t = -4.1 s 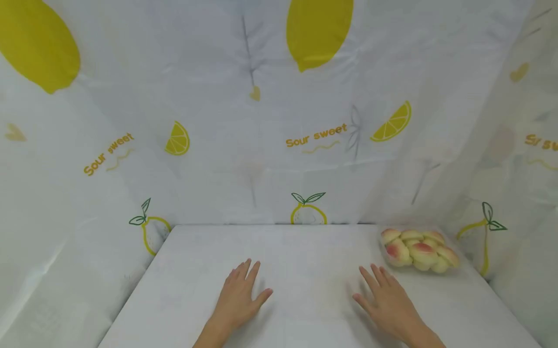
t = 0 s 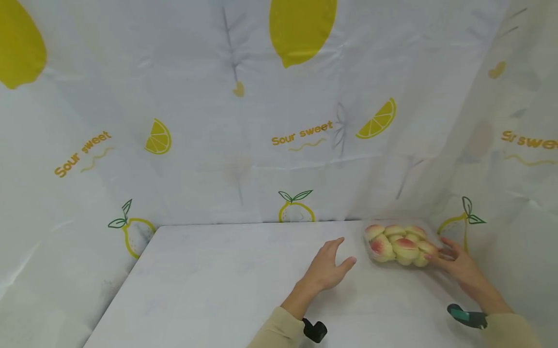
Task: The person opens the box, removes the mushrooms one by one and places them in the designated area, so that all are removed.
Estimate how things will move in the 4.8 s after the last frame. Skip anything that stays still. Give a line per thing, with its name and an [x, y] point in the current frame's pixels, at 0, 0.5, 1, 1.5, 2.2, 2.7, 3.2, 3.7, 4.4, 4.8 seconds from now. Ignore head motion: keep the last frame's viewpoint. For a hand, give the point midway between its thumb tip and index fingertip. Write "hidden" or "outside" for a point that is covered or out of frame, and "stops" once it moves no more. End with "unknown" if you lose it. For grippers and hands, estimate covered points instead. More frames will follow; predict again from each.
clear plastic clamshell box of mushrooms: [402, 245] [399, 246] [398, 247] [396, 250] [386, 251] [377, 252] [365, 252] [356, 253] [336, 252] [325, 253]
pale yellow mushroom with red-tipped cap: [405, 251] [402, 253] [402, 254] [400, 256] [390, 258] [381, 259] [369, 259] [359, 260] [339, 261] [328, 262]
left hand: [356, 249] [365, 246] [377, 245] [383, 248] [368, 250] [359, 251] [347, 252] [338, 253] [318, 255] [306, 258]
right hand: [445, 247] [443, 249] [442, 250] [440, 254] [431, 256] [421, 256] [407, 254] [398, 255] [376, 256] [363, 257]

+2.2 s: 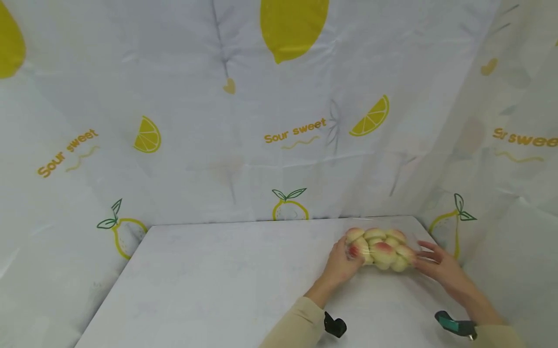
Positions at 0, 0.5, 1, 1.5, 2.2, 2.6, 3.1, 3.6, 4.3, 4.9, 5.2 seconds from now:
clear plastic clamshell box of mushrooms: [379, 248] [371, 249] [359, 250] [350, 251] [330, 251] [319, 252] [306, 254] [298, 258] [290, 264] stops
pale yellow mushroom with red-tipped cap: [384, 255] [374, 256] [362, 256] [353, 258] [333, 259] [322, 260] [309, 263] [300, 267] [292, 274] stops
left hand: [362, 248] [353, 249] [341, 250] [332, 252] [311, 254] [300, 256] [287, 260] [277, 264] [267, 270] stops
right hand: [423, 253] [414, 254] [400, 252] [391, 252] [369, 254] [357, 255] [344, 258] [335, 262] [328, 270] [331, 277] [333, 276]

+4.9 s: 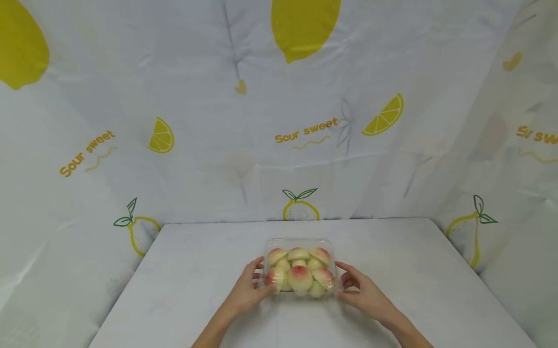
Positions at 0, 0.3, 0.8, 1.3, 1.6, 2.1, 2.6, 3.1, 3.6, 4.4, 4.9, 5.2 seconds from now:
right hand: [342, 279] [344, 278] [344, 277] [345, 277] [344, 277] [342, 272] [339, 275] [339, 268] [339, 262] [344, 244] [346, 233] [344, 227]

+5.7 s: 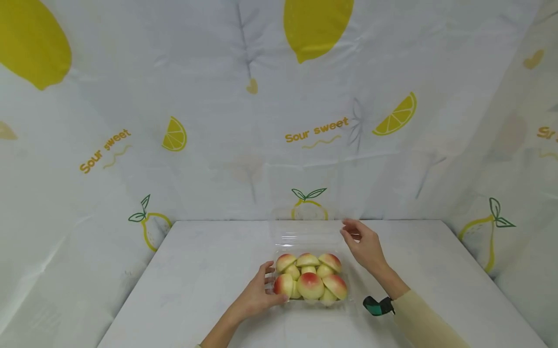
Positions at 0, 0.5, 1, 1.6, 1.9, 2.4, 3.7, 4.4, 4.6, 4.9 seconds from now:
right hand: [350, 228] [349, 230] [347, 234] [347, 240] [347, 242] [346, 246] [344, 249] [332, 267] [326, 274] [322, 282]

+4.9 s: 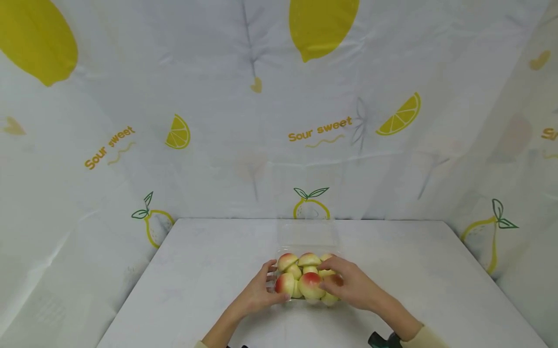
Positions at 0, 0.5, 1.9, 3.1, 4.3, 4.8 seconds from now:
pale yellow mushroom with red-tipped cap: [311, 286] [312, 286] [313, 281] [336, 266] [366, 250] [372, 251]
right hand: [324, 280] [318, 288] [320, 279] [343, 260] [376, 245] [381, 245]

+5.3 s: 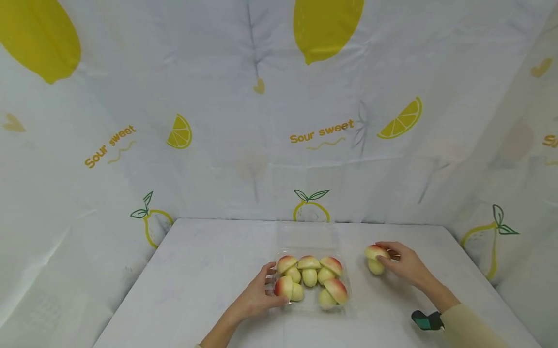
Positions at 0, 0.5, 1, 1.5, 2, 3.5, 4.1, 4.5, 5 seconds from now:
right hand: [384, 253] [384, 252] [385, 249] [385, 248] [388, 249] [372, 253] [354, 268] [343, 278] [339, 292]

